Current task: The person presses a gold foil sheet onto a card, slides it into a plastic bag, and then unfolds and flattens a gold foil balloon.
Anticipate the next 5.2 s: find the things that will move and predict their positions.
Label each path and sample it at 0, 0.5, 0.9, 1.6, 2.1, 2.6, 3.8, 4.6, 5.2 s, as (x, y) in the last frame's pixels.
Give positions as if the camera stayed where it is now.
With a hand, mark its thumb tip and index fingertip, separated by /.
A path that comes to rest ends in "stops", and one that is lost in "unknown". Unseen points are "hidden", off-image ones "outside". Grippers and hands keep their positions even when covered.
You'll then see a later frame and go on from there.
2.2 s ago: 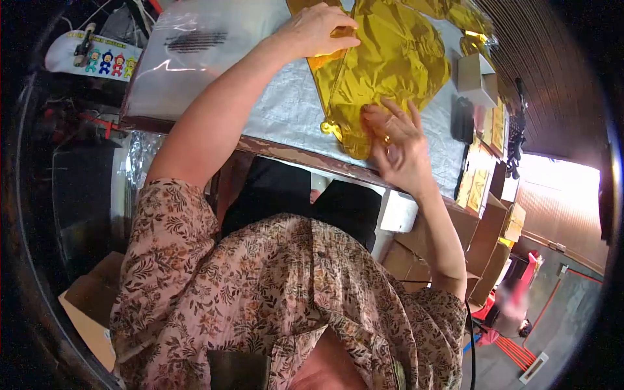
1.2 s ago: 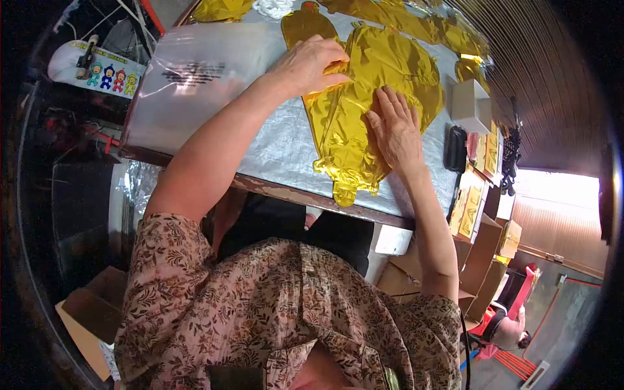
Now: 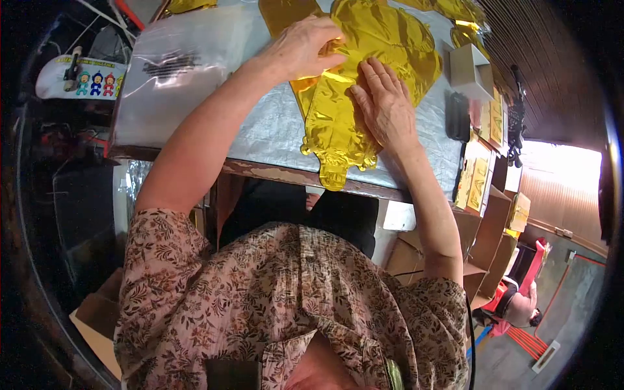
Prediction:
left hand: (337, 54)/(336, 38) (340, 61)/(340, 43) (313, 30)/(299, 20) (307, 27)/(290, 8) (340, 32)/(320, 27) (353, 32)/(334, 25) (351, 15)/outside (338, 12)/outside (286, 13)/(257, 3)

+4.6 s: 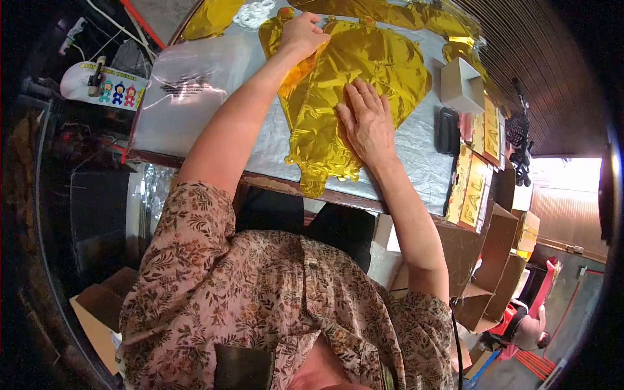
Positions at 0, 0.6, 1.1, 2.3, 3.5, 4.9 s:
left hand: (329, 38)/(317, 20) (282, 42)/(257, 33) (283, 42)/(265, 38) (327, 33)/(314, 7) (319, 65)/(320, 51) (321, 74)/(321, 54)
right hand: (342, 107)/(352, 85) (342, 107)/(353, 85) (342, 107)/(352, 86) (340, 107)/(352, 86) (341, 107)/(351, 85) (308, 137)/(299, 107)

